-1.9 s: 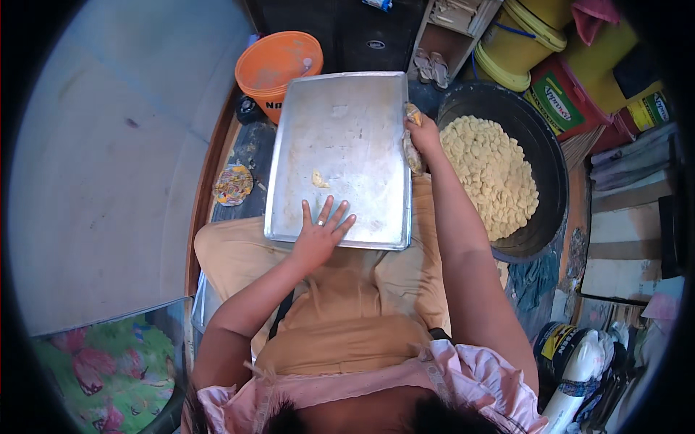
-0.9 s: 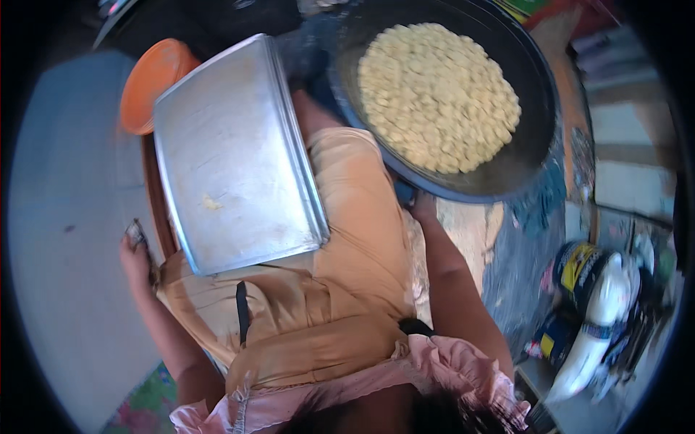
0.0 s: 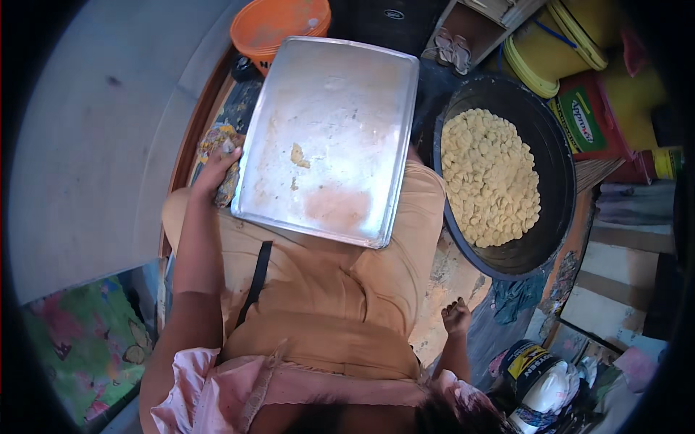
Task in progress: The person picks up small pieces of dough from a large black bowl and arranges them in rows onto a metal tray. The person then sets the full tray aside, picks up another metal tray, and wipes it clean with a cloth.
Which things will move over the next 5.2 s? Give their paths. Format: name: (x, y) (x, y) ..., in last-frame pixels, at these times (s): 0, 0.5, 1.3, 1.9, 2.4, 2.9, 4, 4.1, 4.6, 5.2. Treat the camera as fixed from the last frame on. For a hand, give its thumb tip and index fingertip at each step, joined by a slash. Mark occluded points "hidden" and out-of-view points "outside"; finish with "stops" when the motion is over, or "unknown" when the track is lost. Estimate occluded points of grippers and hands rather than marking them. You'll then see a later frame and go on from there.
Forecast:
yellow patterned cloth: (227, 176) (249, 169) (262, 170) (246, 189) (241, 193) (229, 161) (315, 80) (345, 54) (419, 62) (416, 74)
square metal dough scraper: (462, 263) (502, 286) (351, 57) (299, 94) (358, 157) (420, 225) hidden hidden hidden hidden
rectangular metal tray: (329, 139) (330, 139) (334, 133) (328, 131) (324, 131) (332, 134) (340, 137) (350, 140) (345, 142) (339, 137)
left hand: (239, 148)/(241, 146) (259, 152)/(253, 140) (266, 154)/(260, 141) (251, 171)/(253, 164) (246, 185)/(244, 168) (236, 151)/(229, 141) (252, 189)/(253, 192) (263, 192)/(260, 191) (257, 201)/(255, 192) (257, 191)/(254, 174)
right hand: (458, 300)/(458, 290) (522, 303)/(509, 262) (357, 84)/(350, 75) (314, 103)/(303, 90) (382, 180)/(358, 154) (433, 246)/(429, 214) (287, 80)/(294, 59) (315, 41)/(326, 24) (388, 49)/(404, 33) (377, 70)/(393, 53)

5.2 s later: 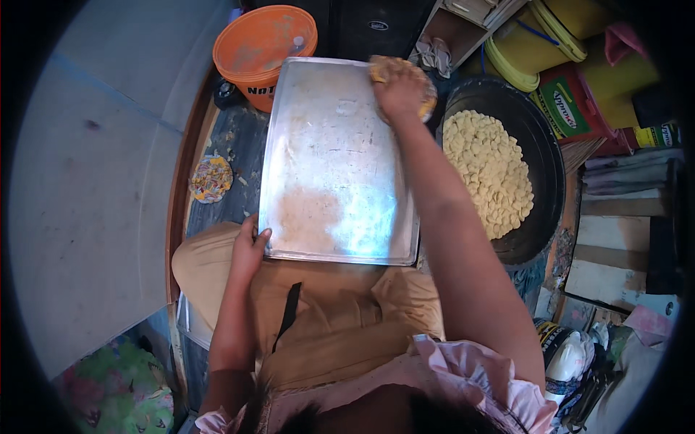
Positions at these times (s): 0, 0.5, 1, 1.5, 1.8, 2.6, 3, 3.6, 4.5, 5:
yellow patterned cloth: (404, 85) (373, 185) (357, 234) (338, 278) (458, 301) (461, 273) stops
rectangular metal tray: (341, 161) (341, 161) (338, 160) (348, 161) (363, 121) stops
handful of dough pieces: hidden hidden hidden hidden hidden hidden hidden hidden (443, 202) (445, 222)
left hand: (267, 228)/(260, 211) (267, 232)/(261, 219) (265, 226)/(258, 211) (259, 220)/(249, 205) (297, 162)/(275, 139) (415, 127)/(414, 97) (449, 154)/(434, 147) (458, 175)/(445, 161) (464, 171)/(451, 164) (478, 202)/(464, 201)
right hand: (370, 87)/(383, 69) (374, 200)/(369, 169) (360, 260)/(365, 224) (360, 295)/(352, 272) (463, 306)/(470, 282) (442, 191)/(451, 200) (452, 171)/(464, 177) (448, 191)/(459, 197) (455, 169)/(466, 175) (477, 223)/(489, 234)

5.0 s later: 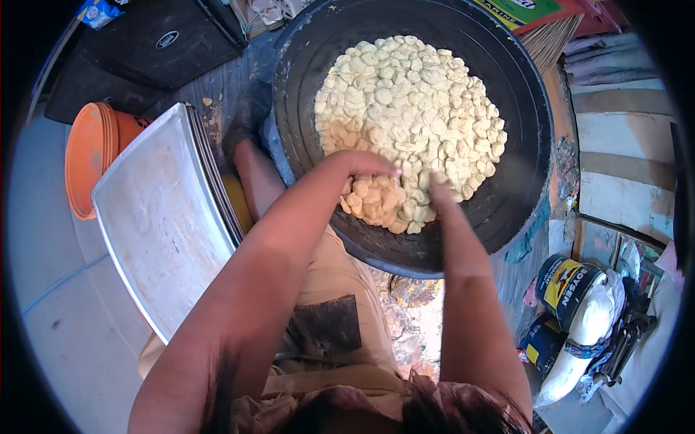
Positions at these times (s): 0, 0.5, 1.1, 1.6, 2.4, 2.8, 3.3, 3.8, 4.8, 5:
handful of dough pieces: (378, 197) (358, 191) (377, 202) (388, 167) (166, 271) (182, 280) stops
left hand: (398, 173)/(387, 167) (358, 153)/(336, 149) (362, 222)/(361, 175) (379, 184)/(380, 149) (190, 300)/(144, 268) (129, 250)/(116, 223) (111, 197)/(107, 182) (110, 197)/(102, 181) (135, 169)/(131, 146) (116, 182)/(102, 164)
right hand: (423, 175)/(446, 177) (361, 178)/(375, 163) (377, 230)/(395, 190) (385, 183)/(395, 146) (195, 286)/(166, 250) (145, 239)/(138, 194) (139, 213)/(125, 189) (144, 167)/(135, 148) (150, 165)/(143, 142) (173, 214)/(160, 195)

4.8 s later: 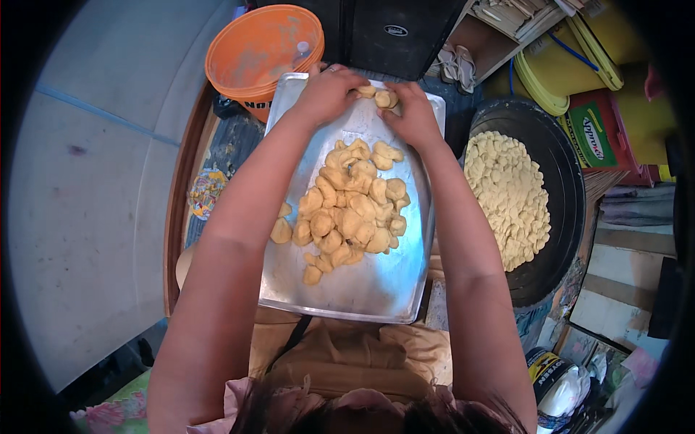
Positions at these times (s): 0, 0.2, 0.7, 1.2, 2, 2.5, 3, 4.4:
left hand: (356, 98)/(365, 81) (342, 91)/(342, 67) (361, 110)/(367, 87) (373, 122)/(373, 115) (315, 119)/(315, 105) (314, 108)/(308, 93) (302, 111)/(300, 98) (356, 118)/(360, 107)
right hand: (384, 109)/(389, 91) (388, 157)/(382, 136) (402, 127)/(408, 113) (425, 114)/(431, 101) (360, 102)/(359, 81) (398, 117)/(397, 87) (334, 168)/(327, 149) (381, 123)/(382, 108)

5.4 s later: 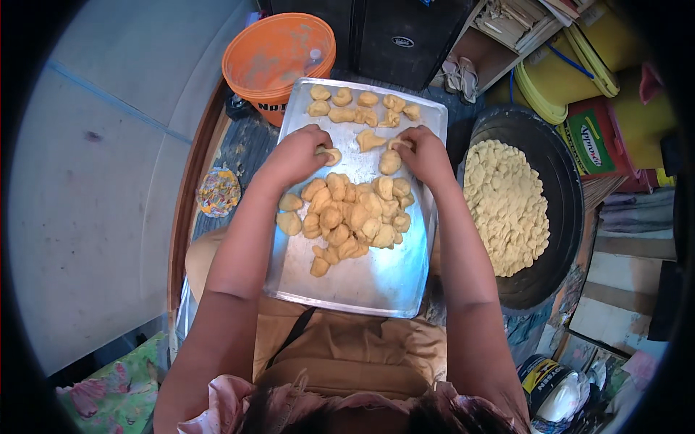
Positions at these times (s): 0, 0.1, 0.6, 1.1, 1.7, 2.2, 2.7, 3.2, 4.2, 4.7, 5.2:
left hand: (329, 159)/(328, 148) (330, 149)/(328, 139) (340, 138)/(344, 119) (315, 132)/(319, 120) (347, 132)/(351, 118) (366, 141)/(371, 125) (363, 143)/(369, 125) (391, 154)/(389, 144) (310, 163)/(308, 144) (336, 158)/(339, 144) (350, 156)/(354, 146)
right hand: (404, 146)/(404, 138) (410, 142)/(411, 135) (414, 116)/(417, 107) (372, 149)/(370, 131) (371, 142)/(380, 124) (395, 138)/(399, 136) (398, 177)/(397, 163) (418, 153)/(420, 141) (333, 157)/(327, 143) (364, 156)/(368, 145) (389, 156)/(396, 152)

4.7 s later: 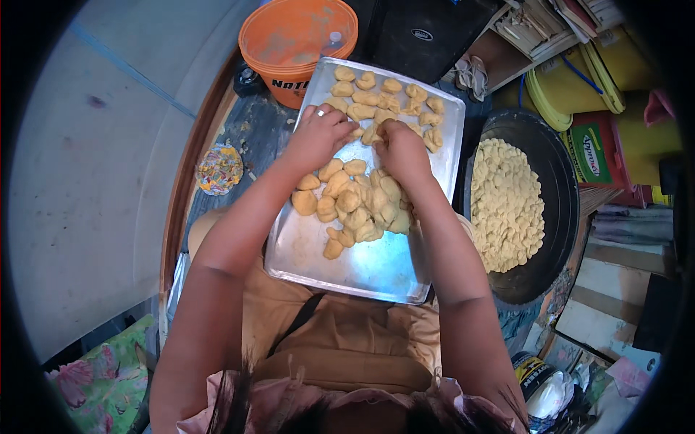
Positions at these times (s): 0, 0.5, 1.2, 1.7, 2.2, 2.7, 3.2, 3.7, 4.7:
left hand: (349, 142)/(354, 128) (364, 141)/(369, 131) (389, 148)/(399, 144) (344, 186)/(356, 179) (321, 147)/(323, 136) (345, 155)/(348, 144) (372, 166)/(372, 152) (394, 177)/(402, 166) (309, 168)/(305, 156)
right hand: (378, 142)/(382, 131) (403, 144)/(409, 141) (430, 158)/(425, 149) (414, 201)/(411, 186) (349, 162)/(355, 154) (377, 160)/(383, 149) (403, 169)/(408, 162) (416, 184)/(425, 171) (339, 183)/(332, 172)

